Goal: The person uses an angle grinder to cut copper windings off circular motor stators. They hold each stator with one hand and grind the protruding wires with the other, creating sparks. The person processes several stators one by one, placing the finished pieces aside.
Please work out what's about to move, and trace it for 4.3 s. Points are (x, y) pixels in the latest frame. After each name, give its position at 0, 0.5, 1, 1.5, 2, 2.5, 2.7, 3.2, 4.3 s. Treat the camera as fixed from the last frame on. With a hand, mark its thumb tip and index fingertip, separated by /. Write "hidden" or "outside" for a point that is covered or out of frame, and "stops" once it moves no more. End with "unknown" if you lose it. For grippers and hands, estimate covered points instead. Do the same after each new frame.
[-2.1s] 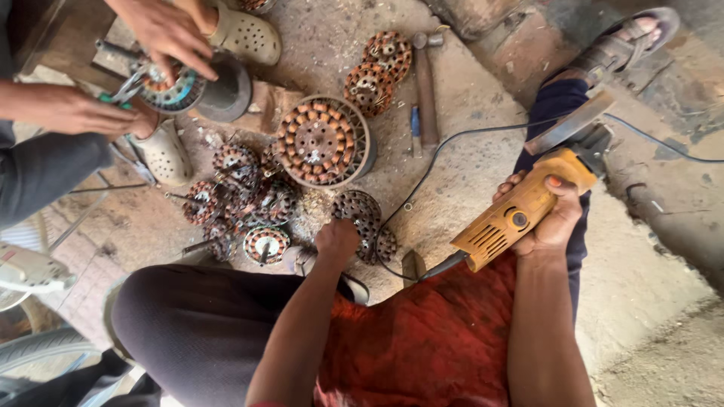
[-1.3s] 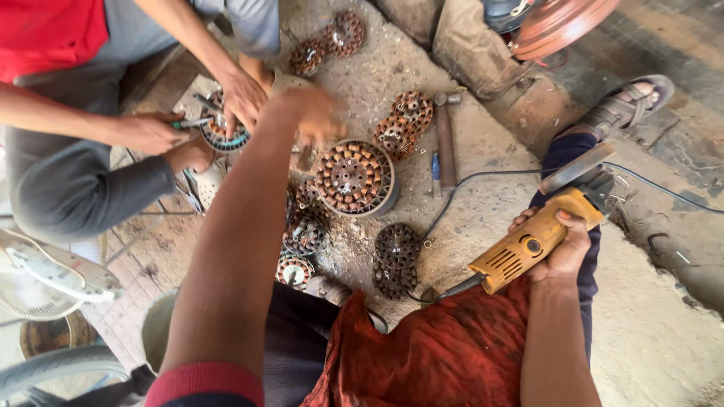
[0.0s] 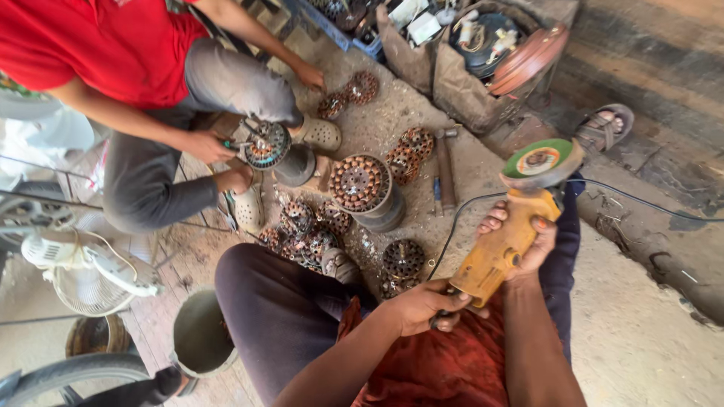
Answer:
yellow angle grinder: (515, 232) (492, 223) (489, 219) (483, 217) (463, 211) (446, 215) (445, 218) (438, 215) (441, 212)
large copper-wound stator: (359, 183) (359, 183) (359, 183) (359, 183) (362, 182) (374, 179) stops
left hand: (467, 294)/(479, 293) (468, 299)/(480, 296) (464, 299)/(478, 290) (462, 298)/(474, 289) (392, 218)/(340, 167) (398, 219)/(360, 162) stops
right hand: (540, 222)/(504, 206) (510, 209)/(478, 203) (506, 207)/(474, 201) (496, 205)/(468, 200) (471, 206)/(450, 206) (451, 214)/(433, 210) (449, 217)/(434, 211) (442, 212)/(426, 208) (443, 209)/(432, 208)

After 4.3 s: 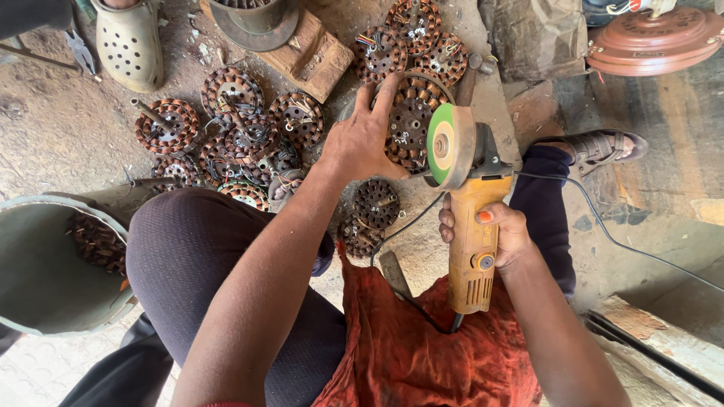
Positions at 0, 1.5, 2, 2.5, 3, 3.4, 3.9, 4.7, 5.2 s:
yellow angle grinder: (475, 213) (474, 221) (479, 219) (486, 218) (483, 212) (480, 209) (482, 210) (481, 214) (483, 227)
right hand: (487, 216)/(455, 196) (483, 225)/(448, 207) (494, 225)/(459, 199) (500, 223)/(465, 199) (495, 216)/(462, 193) (491, 213)/(460, 191) (491, 214)/(461, 192) (490, 219)/(460, 197) (493, 231)/(461, 207)

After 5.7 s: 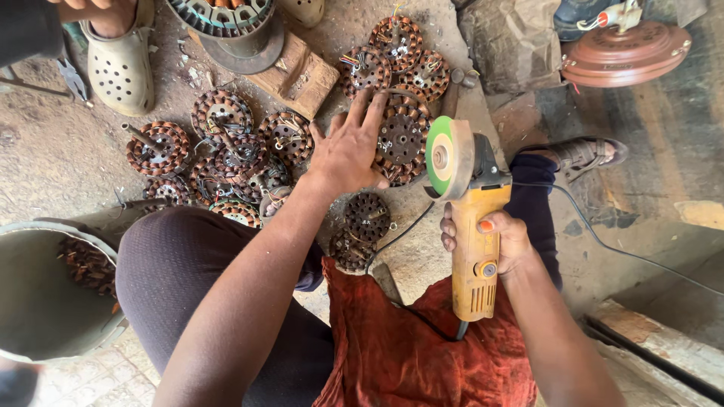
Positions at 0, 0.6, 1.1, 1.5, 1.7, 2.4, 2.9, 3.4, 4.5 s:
yellow angle grinder: (476, 220) (470, 211) (469, 210) (470, 214) (468, 213) (469, 230) (482, 220) (471, 209) (466, 209)
left hand: (383, 193)/(378, 87) (375, 187)/(389, 88) (377, 187)/(388, 86) (378, 186)/(388, 85) (377, 187)/(389, 86) (377, 186)/(387, 85) (379, 189)/(376, 86) (368, 184)/(386, 86) (368, 184)/(391, 87)
right hand: (489, 225)/(456, 203) (483, 214)/(447, 197) (480, 213)/(446, 195) (480, 220)/(447, 202) (478, 219)/(447, 200) (478, 236)/(447, 214) (497, 225)/(459, 206) (484, 215)/(450, 195) (477, 214)/(446, 195)

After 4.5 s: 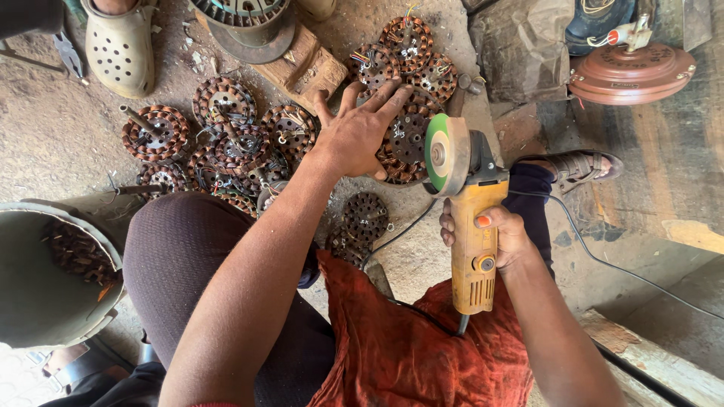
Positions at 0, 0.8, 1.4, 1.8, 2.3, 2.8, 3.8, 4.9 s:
yellow angle grinder: (474, 215) (473, 230) (483, 230) (478, 226) (474, 222) (473, 221) (472, 223) (472, 236)
left hand: (378, 184)/(408, 88) (379, 184)/(408, 85) (387, 189)/(389, 90) (388, 190)/(393, 83) (387, 190)/(393, 82) (388, 191)/(394, 82) (389, 192)/(395, 84) (390, 192)/(389, 81)
right hand: (485, 221)/(453, 200) (485, 236)/(454, 213) (496, 235)/(461, 212) (487, 232)/(456, 209) (484, 226)/(451, 206) (483, 224)/(452, 205) (482, 226)/(449, 211) (480, 238)/(450, 220)

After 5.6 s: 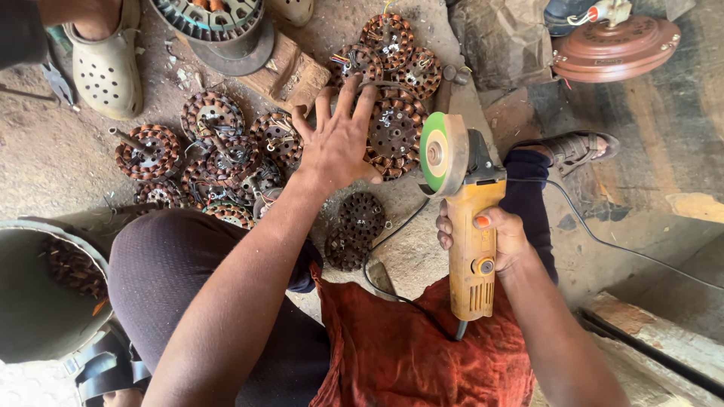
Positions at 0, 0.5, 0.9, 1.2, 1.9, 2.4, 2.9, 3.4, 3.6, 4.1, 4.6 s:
right hand: (485, 219)/(449, 203) (478, 214)/(441, 204) (477, 213)/(444, 198) (474, 210)/(443, 195) (474, 223)/(444, 204) (490, 230)/(452, 212) (479, 217)/(444, 200) (474, 213)/(444, 193) (478, 215)/(446, 195) (477, 221)/(446, 201) (483, 234)/(451, 212)

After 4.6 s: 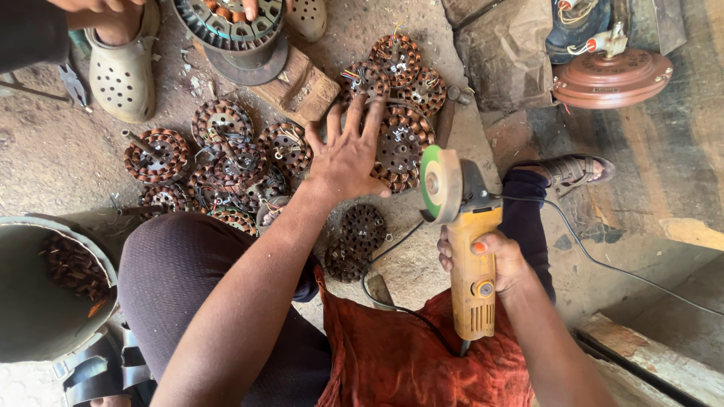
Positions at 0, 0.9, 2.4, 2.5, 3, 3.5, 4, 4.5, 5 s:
yellow angle grinder: (472, 241) (468, 223) (470, 232) (470, 232) (471, 237) (477, 231) (473, 232) (468, 235) (466, 234)
left hand: (384, 203)/(373, 98) (373, 197)/(377, 104) (373, 200)/(379, 103) (374, 200)/(380, 103) (376, 194)/(372, 99) (366, 192)/(379, 101) stops
right hand: (481, 247)/(450, 225) (478, 228)/(446, 209) (478, 237)/(447, 220) (478, 237)/(446, 219) (480, 244)/(448, 224) (488, 236)/(455, 216) (482, 237)/(450, 217) (479, 240)/(445, 221) (476, 240)/(445, 220)

